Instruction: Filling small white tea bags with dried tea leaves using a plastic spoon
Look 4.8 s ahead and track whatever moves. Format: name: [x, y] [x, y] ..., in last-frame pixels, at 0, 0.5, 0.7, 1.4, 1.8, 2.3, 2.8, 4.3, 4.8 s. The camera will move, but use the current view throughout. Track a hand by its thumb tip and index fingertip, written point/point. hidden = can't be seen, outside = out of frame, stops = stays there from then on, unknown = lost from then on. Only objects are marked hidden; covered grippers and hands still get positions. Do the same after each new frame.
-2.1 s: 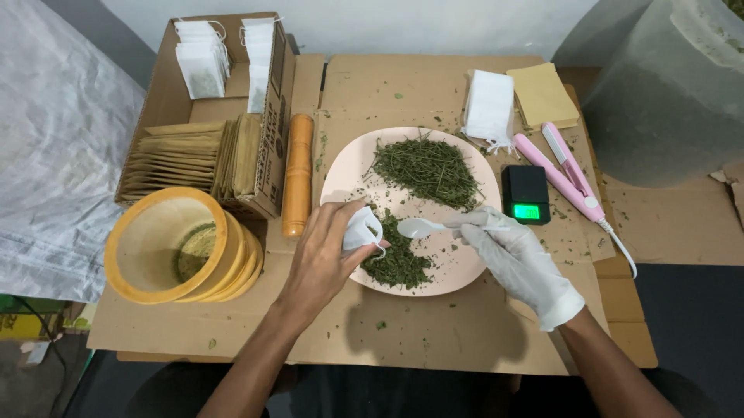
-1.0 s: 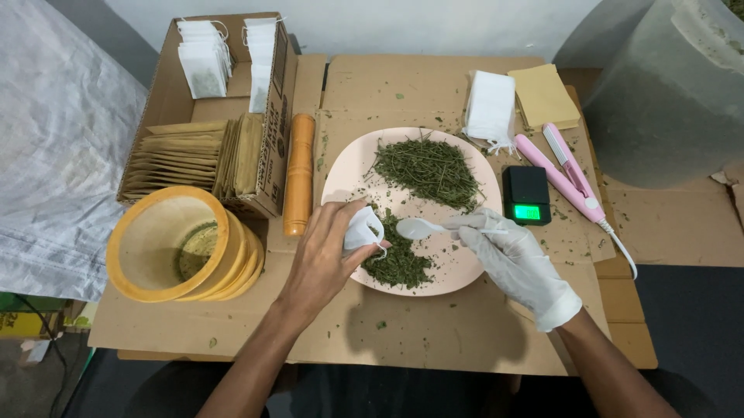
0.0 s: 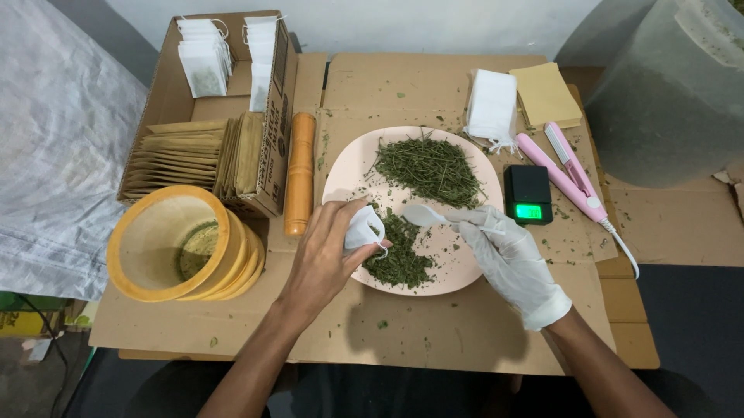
white plastic spoon: [446, 222] [447, 219] [442, 221] [431, 231] [430, 232] [438, 216] [395, 210] [457, 216] [464, 206]
right hand: [457, 226]/[443, 215] [458, 225]/[442, 213] [454, 229]/[441, 217] [448, 238]/[434, 226] [444, 244]/[436, 230] [443, 237]/[435, 222] [409, 225]/[397, 215] [460, 229]/[454, 214] [474, 220]/[465, 203]

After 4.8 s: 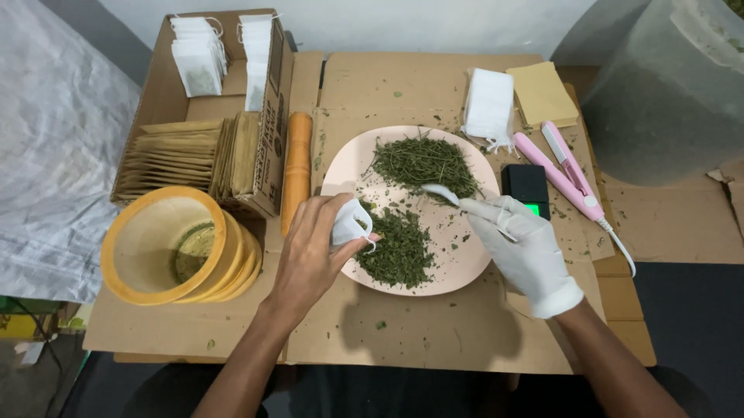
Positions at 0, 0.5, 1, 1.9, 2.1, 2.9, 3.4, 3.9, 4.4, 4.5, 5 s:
small white drawstring tea bag: [351, 222] [351, 224] [353, 224] [347, 221] [346, 222] [352, 224] [380, 236] [396, 239] [381, 224] [371, 220] [357, 224]
white plastic spoon: [462, 206] [450, 225] [459, 226] [467, 223] [469, 218] [458, 221] [456, 222] [446, 244] [474, 213] [476, 213] [462, 230]
left hand: [365, 240]/[352, 196] [368, 242]/[353, 196] [369, 243]/[356, 197] [347, 227]/[354, 194] [373, 235]/[356, 200] [373, 240]/[356, 201] [391, 258]/[383, 213] [404, 262]/[403, 212] [392, 245]/[380, 201] [383, 239]/[372, 196] [379, 231]/[353, 200]
right hand: [472, 219]/[462, 202] [458, 235]/[453, 219] [465, 234]/[465, 218] [476, 223]/[479, 213] [476, 215]/[474, 210] [476, 211]/[470, 217] [472, 208]/[469, 225] [460, 246]/[454, 243] [497, 208]/[488, 215] [486, 203]/[481, 207] [489, 235]/[490, 223]

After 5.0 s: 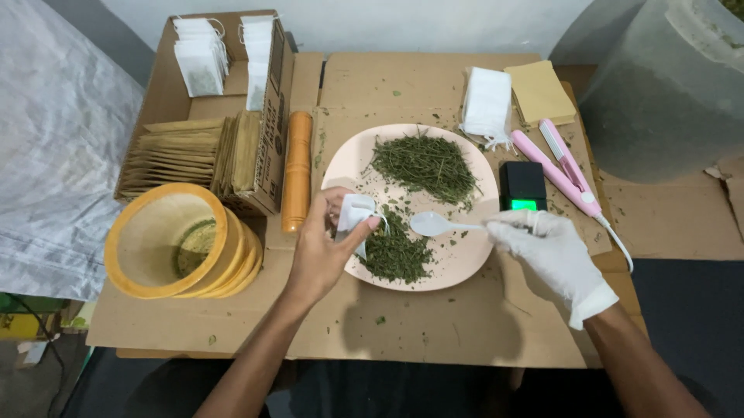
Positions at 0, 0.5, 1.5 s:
small white drawstring tea bag: [357, 221] [391, 235] [437, 243]
white plastic spoon: [460, 226] [447, 236] [440, 228]
left hand: [378, 227]/[352, 197] [419, 240]/[387, 217] [414, 251]/[420, 243]
right hand: [488, 231]/[488, 219] [422, 273]/[429, 243] [433, 257]/[420, 240]

